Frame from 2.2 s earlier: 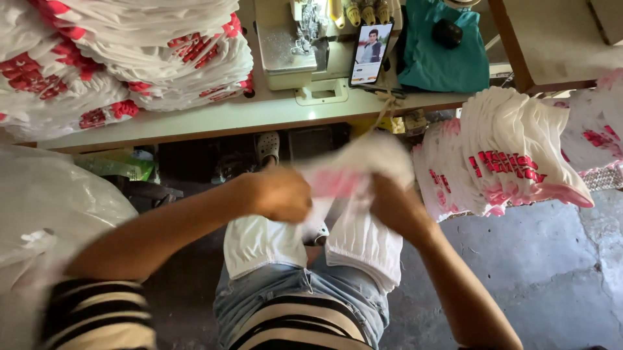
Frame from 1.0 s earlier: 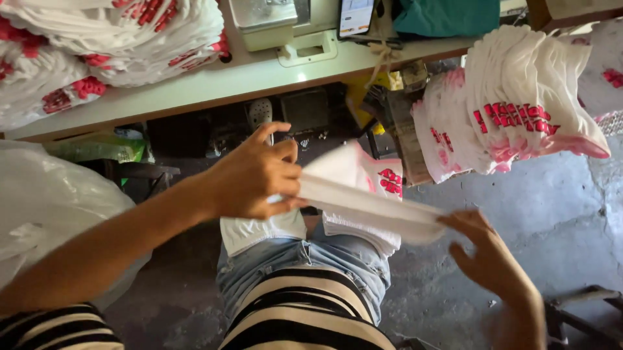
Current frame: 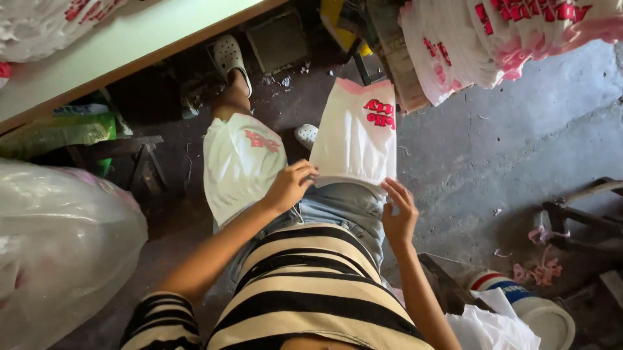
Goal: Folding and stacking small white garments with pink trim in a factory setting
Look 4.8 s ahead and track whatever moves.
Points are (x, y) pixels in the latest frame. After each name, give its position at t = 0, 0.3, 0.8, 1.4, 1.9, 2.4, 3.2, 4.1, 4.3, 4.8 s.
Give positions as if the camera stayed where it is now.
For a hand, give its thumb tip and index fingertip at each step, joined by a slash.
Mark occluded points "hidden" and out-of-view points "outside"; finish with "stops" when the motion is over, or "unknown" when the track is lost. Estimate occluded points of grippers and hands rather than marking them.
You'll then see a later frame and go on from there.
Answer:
white garment with pink trim: (357, 134) (344, 138) (337, 159) (337, 159) (337, 159) (337, 159) (337, 159) hidden hidden hidden
white garment with pink trim: (243, 163) (243, 163) (229, 161) (266, 125) (294, 19) (266, 153) (379, 199) (364, 132) (365, 134) (347, 141)
left hand: (314, 183)/(317, 176) (260, 204)/(256, 192) (234, 194)/(230, 194) (212, 123)/(234, 120) (221, 135)/(213, 137) (223, 152)/(220, 159) (301, 177)/(291, 166) (320, 178)/(321, 174) (334, 180)/(326, 169) (373, 190)/(397, 185)
right hand: (392, 201)/(385, 184) (343, 175)/(330, 164) (250, 188)/(246, 183) (256, 139)/(248, 120) (333, 107)/(323, 77) (322, 156)/(298, 129) (480, 193)/(487, 180) (401, 193)/(397, 184) (412, 188)/(403, 172) (345, 114)/(351, 91)

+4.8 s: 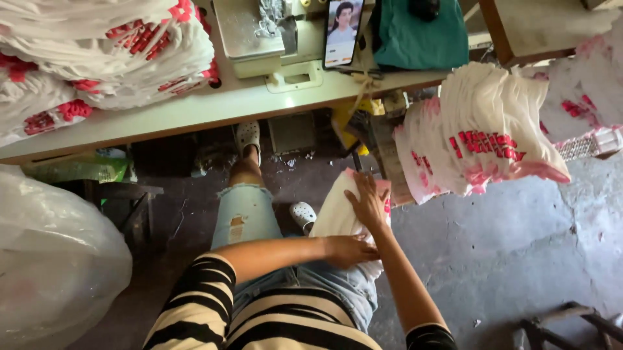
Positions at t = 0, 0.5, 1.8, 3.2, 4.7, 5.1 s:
white garment with pink trim: hidden hidden outside (232, 219) (265, 130) (293, 185)
left hand: (363, 262)/(384, 259) (350, 262)/(357, 255) (3, 265)/outside (230, 266)/(227, 261) (256, 178)/(237, 173) (255, 179)/(243, 182)
right hand: (347, 190)/(353, 173) (331, 171)/(346, 151) (221, 240)/(213, 226) (256, 254)/(256, 247) (352, 189)/(343, 160) (339, 199)/(335, 172)

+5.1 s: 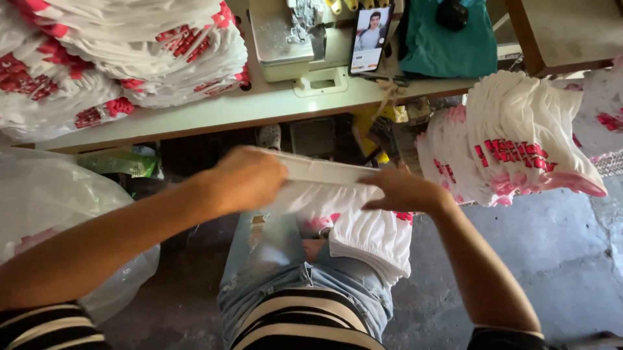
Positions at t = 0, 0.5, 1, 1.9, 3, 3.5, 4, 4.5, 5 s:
white garment with pink trim: (316, 190) (378, 179) (408, 242) (378, 222) (387, 224) stops
bundle of white garments with pink trim: hidden hidden hidden hidden (6, 281) outside outside outside (205, 265)
left hand: (281, 182)/(269, 184) (340, 208)/(327, 203) (388, 184)/(385, 189) (337, 248)/(340, 244) (92, 221)/(87, 222) (22, 235)/outside outside outside (195, 192)/(228, 186)
right hand: (360, 207)/(356, 180) (444, 213)/(425, 216) (479, 229)/(483, 232) (401, 280)/(398, 268) (275, 241)/(259, 229) unknown

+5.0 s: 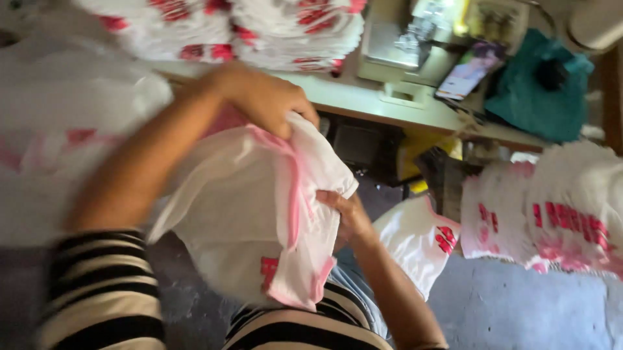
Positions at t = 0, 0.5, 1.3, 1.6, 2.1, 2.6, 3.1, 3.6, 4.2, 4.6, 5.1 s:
bundle of white garments with pink trim: (268, 209) (300, 193) (306, 197) (312, 110) (362, 153) (335, 191) (372, 211) stops
white garment with pink trim: hidden hidden hidden hidden hidden (327, 193) (323, 193) (315, 189) (343, 224) (415, 136) (393, 157)
left hand: (291, 140)/(314, 146) (319, 222)/(304, 189) (284, 113)/(275, 104) (306, 58)/(311, 65) (341, 132)/(333, 122) (323, 247)/(331, 214) (308, 235)/(307, 223) (285, 202)/(283, 190) (334, 158)/(332, 162) (355, 170)/(335, 164) (348, 164)/(331, 160)
right hand: (317, 197)/(316, 176) (324, 208)/(321, 215) (327, 254)/(325, 242) (333, 200)/(361, 162) (327, 211)/(340, 196) (343, 218)/(355, 192) (326, 220)/(327, 208) (322, 195)/(325, 201) (366, 217)/(363, 195) (397, 207)/(408, 182) (408, 199)/(422, 177)

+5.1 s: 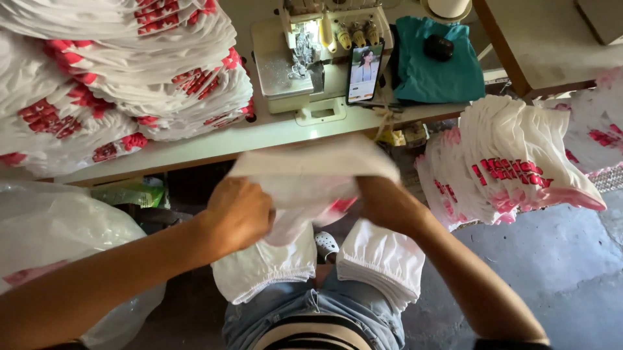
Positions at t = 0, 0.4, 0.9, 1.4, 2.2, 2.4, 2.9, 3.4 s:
white garment with pink trim: (313, 185) (304, 259) (368, 193) (389, 257) (402, 252) (400, 276) (442, 247) (389, 232)
left hand: (271, 211)/(256, 212) (294, 233)/(270, 235) (323, 223)/(311, 223) (355, 230)/(363, 223) (356, 221)/(368, 228) (322, 270)/(326, 270) (415, 209)/(418, 204) (349, 259)/(349, 255)
right hand: (345, 217)/(351, 189) (334, 235)/(322, 212) (444, 223)/(432, 230) (461, 258)/(465, 252) (456, 260)/(471, 263) (495, 347)/(495, 339) (514, 247)/(527, 241) (417, 288)/(416, 281)

